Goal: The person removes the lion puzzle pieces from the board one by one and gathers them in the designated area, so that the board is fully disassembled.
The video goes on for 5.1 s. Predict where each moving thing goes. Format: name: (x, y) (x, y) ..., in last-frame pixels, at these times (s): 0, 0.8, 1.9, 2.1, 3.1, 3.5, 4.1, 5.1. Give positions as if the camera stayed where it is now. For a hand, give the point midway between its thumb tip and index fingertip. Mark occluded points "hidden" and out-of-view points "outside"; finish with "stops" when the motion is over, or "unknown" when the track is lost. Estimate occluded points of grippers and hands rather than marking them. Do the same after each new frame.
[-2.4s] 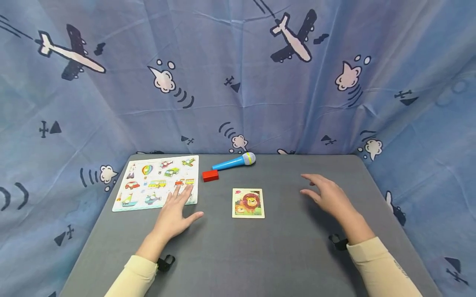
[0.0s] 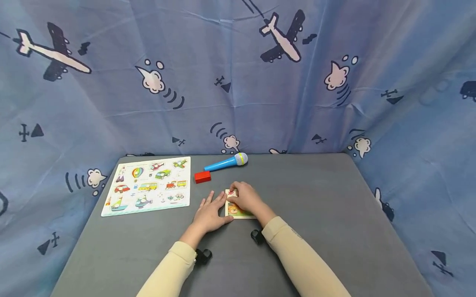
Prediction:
puzzle piece with pink patch: (232, 194) (233, 189) (270, 185) stops
cream and brown mane puzzle piece: (241, 195) (241, 195) (241, 195) (241, 195) (241, 195) (240, 195) (240, 193) (261, 178)
right hand: (237, 195) (241, 187) (278, 181) (278, 182) (253, 186) (242, 195) (242, 197) (269, 176)

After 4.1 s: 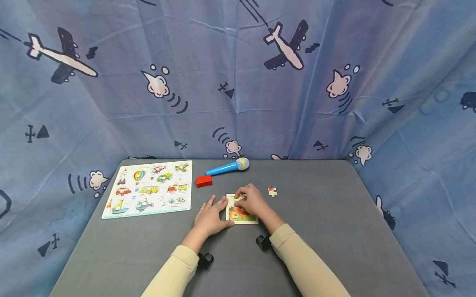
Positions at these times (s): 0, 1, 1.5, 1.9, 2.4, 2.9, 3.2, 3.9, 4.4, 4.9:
cream and brown mane puzzle piece: (241, 198) (263, 183) (280, 187) (285, 189) stops
dark mane corner puzzle piece: (250, 201) (250, 201) (250, 201) (250, 201) (250, 201) (250, 201) (250, 201) (251, 200) (251, 196) (263, 188)
right hand: (243, 201) (270, 181) (288, 183) (293, 185) (291, 181) (276, 184) (266, 189) (254, 203) (254, 197) (269, 186)

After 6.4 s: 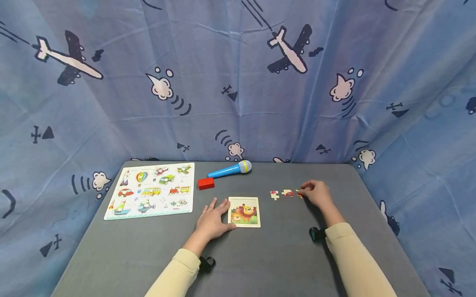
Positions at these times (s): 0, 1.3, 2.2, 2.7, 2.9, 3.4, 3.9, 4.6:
green and orange edge puzzle piece: (236, 212) (236, 212) (236, 212) (236, 210) (236, 210) (235, 209) (248, 202) (277, 205)
right hand: (308, 188) (257, 199) (243, 210) (243, 210) (243, 210) (244, 208) (258, 198) (287, 203)

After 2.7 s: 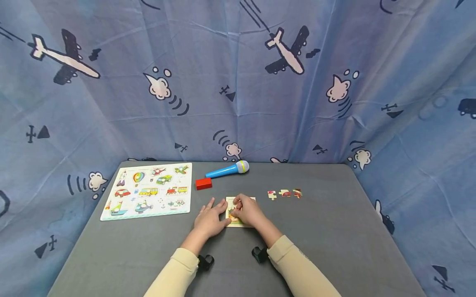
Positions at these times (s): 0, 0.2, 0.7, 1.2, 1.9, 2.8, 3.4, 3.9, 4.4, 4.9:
green and orange edge puzzle piece: (234, 210) (234, 210) (233, 209) (246, 202) (275, 205) stops
orange lion face puzzle piece: (242, 212) (242, 212) (242, 212) (242, 212) (242, 212) (242, 212) (242, 212) (241, 210) (243, 209) (255, 200)
right hand: (241, 209) (241, 210) (242, 208) (255, 198) (284, 203) (270, 197) (246, 207) (247, 209) (246, 208) (259, 201)

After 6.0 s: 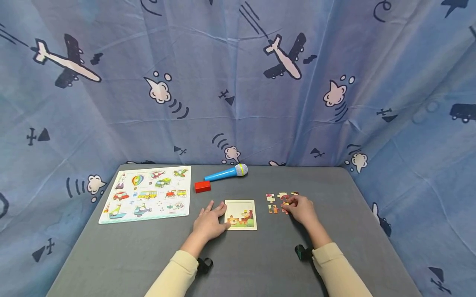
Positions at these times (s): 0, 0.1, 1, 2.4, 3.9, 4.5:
lion cheek edge puzzle piece: (249, 214) (249, 214) (249, 214) (248, 212) (297, 207) hidden
right hand: (293, 204) (293, 203) (265, 202) (253, 208) (306, 203) (290, 193)

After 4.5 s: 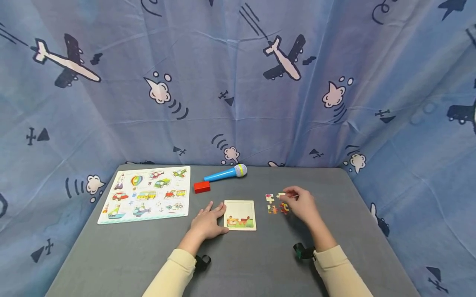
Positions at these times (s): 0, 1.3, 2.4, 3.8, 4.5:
lion cub corner puzzle piece: (231, 223) (231, 223) (232, 219) (273, 222) hidden
right hand: (289, 194) (236, 216) (240, 217) (282, 216) (254, 214)

